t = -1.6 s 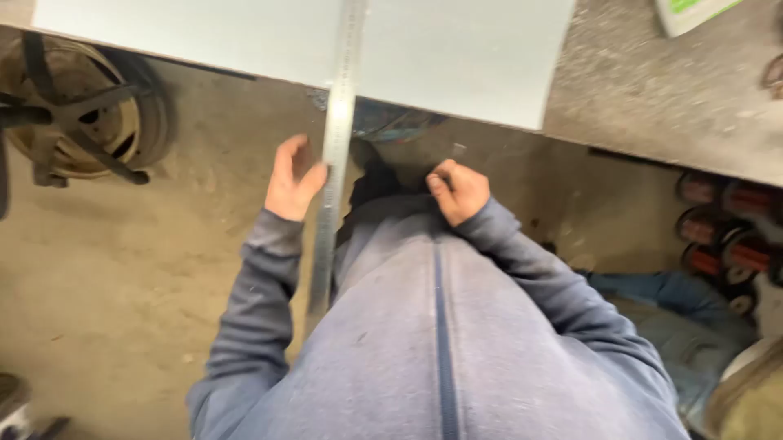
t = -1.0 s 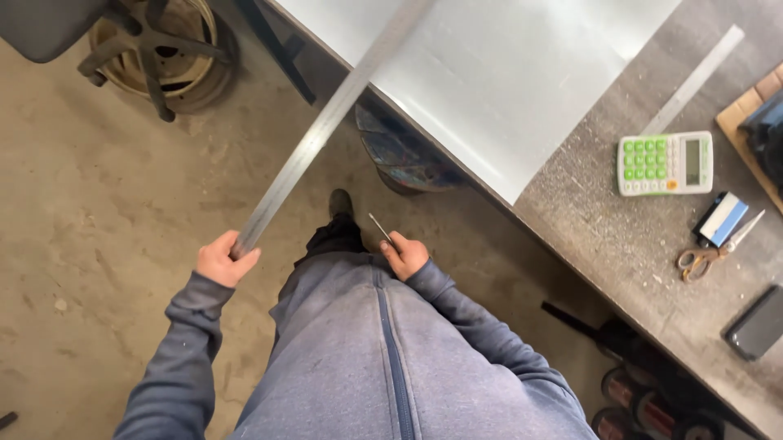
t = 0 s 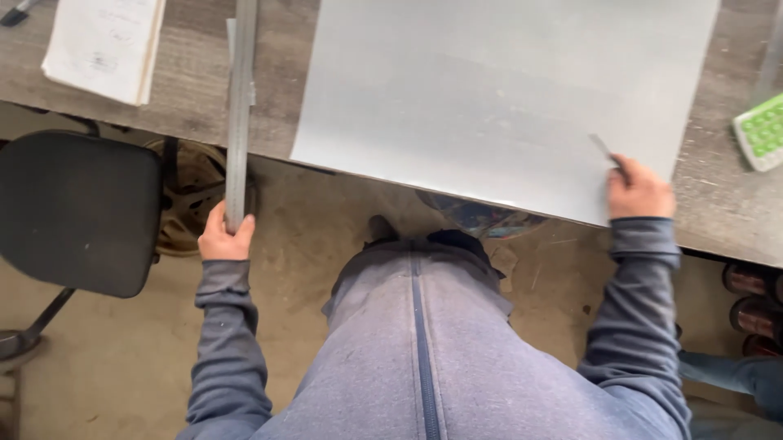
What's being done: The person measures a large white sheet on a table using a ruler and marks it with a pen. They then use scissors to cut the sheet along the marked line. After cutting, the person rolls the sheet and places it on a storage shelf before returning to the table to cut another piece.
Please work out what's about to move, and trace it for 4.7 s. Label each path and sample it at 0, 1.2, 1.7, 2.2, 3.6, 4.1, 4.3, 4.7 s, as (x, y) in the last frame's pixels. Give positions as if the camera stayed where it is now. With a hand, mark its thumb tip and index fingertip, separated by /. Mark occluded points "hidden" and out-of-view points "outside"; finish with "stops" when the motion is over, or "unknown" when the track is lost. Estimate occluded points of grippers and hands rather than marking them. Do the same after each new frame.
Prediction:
thin metal marking pen: (608, 155) (768, 119) outside hidden hidden hidden hidden hidden
white and green calculator: (766, 132) (766, 132) outside (764, 29) outside stops
large white plastic sheet on a roll: (502, 92) (451, 126) (457, 121) (434, 120) (469, 114) (482, 112) (485, 123) (486, 157)
left hand: (250, 218)/(229, 202) (467, 202)/(476, 215) (474, 201)/(482, 211) (509, 191)/(507, 199) (505, 199)/(515, 209) (505, 223)/(508, 249) (505, 242)/(507, 267) (504, 310)/(501, 338)
right hand: (614, 171)/(615, 157) (741, 159)/(749, 140) (736, 144)/(774, 103) (767, 33)/outside unknown

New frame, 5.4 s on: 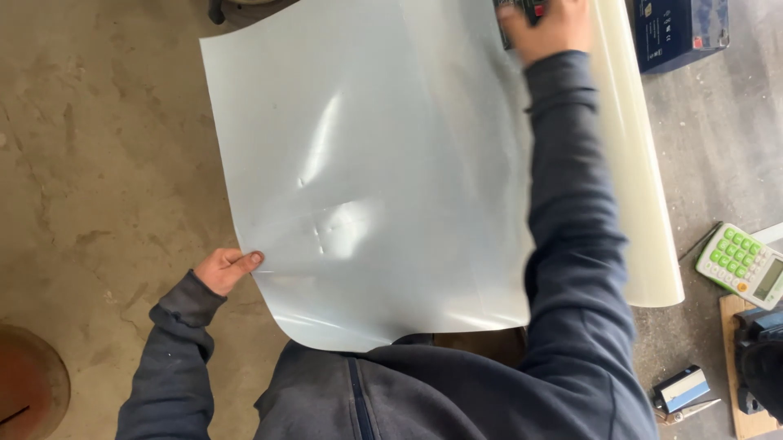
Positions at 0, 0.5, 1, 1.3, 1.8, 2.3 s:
large white plastic sheet on a roll: (398, 177) (381, 183) (394, 194) (401, 213) (366, 225) (352, 243)
brass-handled scissors: (680, 414) (680, 414) (680, 414) (680, 414) (680, 414) (653, 432)
left hand: (258, 258)/(252, 276) (248, 276)/(250, 290) (263, 267)/(257, 281) (281, 271)/(285, 253) (267, 274)/(271, 258) (257, 252)/(255, 261)
right hand: (517, 11)/outside (524, 55)/(552, 7) unknown

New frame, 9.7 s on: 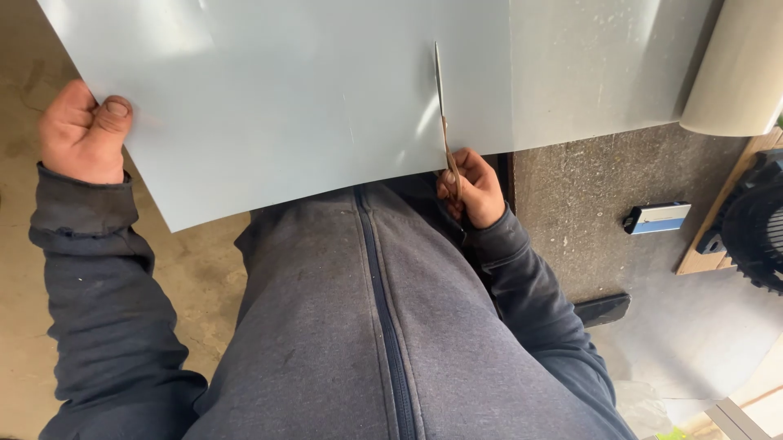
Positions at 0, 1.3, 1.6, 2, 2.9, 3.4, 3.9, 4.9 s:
large white plastic sheet on a roll: (324, 92) (322, 89) (319, 83) (318, 75) (315, 68) (313, 63) (313, 62) (309, 48)
brass-handled scissors: (444, 130) (451, 108) (446, 100) (447, 84) (444, 63) (443, 43) (441, 29) outside
left hand: (125, 100)/(128, 101) (134, 97)/(138, 90) (128, 96)/(132, 82) (131, 98)/(135, 86) stops
right hand: (448, 171)/(448, 170) (453, 153)/(455, 154) (449, 149)/(453, 151) (450, 133)/(454, 137) (445, 114)/(449, 117) (443, 99)/(448, 103) (443, 83)/(449, 89) (444, 48)/(447, 58)

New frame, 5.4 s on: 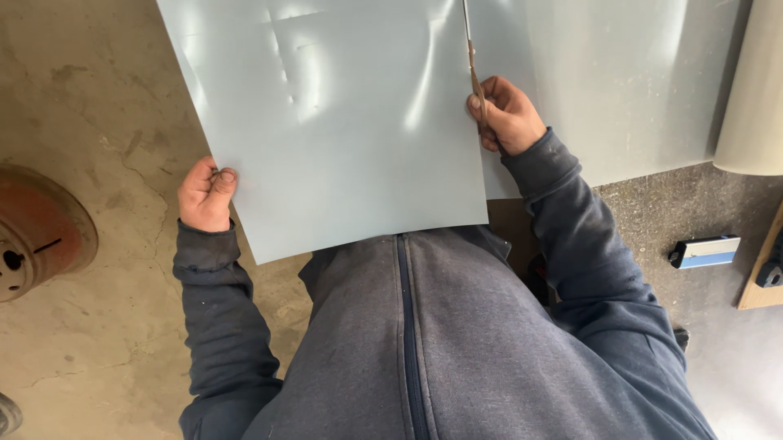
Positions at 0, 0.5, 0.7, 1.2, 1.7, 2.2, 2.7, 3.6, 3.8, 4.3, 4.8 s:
large white plastic sheet on a roll: (361, 116) (359, 113) (358, 112) (356, 109) (354, 109) (359, 110) (356, 104) (356, 86) (352, 82) (357, 71) (410, 56)
brass-handled scissors: (471, 53) (469, 35) (469, 34) (467, 18) (466, 1) outside outside outside outside (466, 53) (473, 58)
left hand: (230, 172)/(232, 164) (229, 172)/(230, 163) (230, 174)/(232, 167) (232, 176)/(232, 169) (233, 176)/(234, 170) (234, 176)/(233, 168) (233, 175)/(233, 167) (232, 176)/(232, 166) (231, 176)/(231, 166) (233, 175)/(234, 168) (260, 98)/(276, 87)
right hand: (474, 96)/(478, 104) (473, 77)/(477, 88) (473, 78)/(478, 86) (469, 64)/(476, 72) (470, 46)/(475, 57) (470, 22)/(474, 39) (466, 9)/(470, 25) outside/(466, 7) outside/(464, 2) (457, 101)/(468, 99) (467, 117)/(481, 108)

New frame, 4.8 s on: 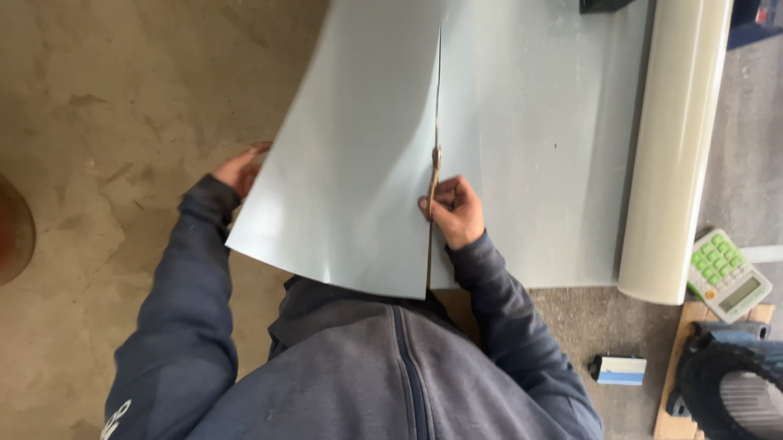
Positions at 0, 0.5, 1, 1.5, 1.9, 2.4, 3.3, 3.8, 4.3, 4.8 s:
large white plastic sheet on a roll: (391, 153) (432, 152) (393, 112) (347, 41) (327, 26) (327, 32) (329, 28) (330, 21) stops
brass-handled scissors: (436, 159) (446, 187) (443, 169) (443, 119) (438, 79) (441, 58) (440, 61) (440, 54) (439, 40) (442, 17)
left hand: (257, 153)/(274, 149) (358, 126)/(369, 126) (279, 103)/(289, 98) (227, 86)/(241, 76) (186, 51)/(200, 24) (194, 41)/(204, 9) (197, 52)/(206, 24) (196, 53)/(205, 25) (196, 55)/(207, 28) (194, 57)/(205, 34)
right hand: (425, 202)/(436, 197) (434, 216)/(439, 205) (434, 199)/(442, 192) (444, 145)/(441, 152) (444, 104)/(439, 120) (445, 82)/(442, 98) (444, 85)/(442, 98) (443, 80)/(442, 92) (442, 69)/(440, 79) (444, 42)/(440, 60)

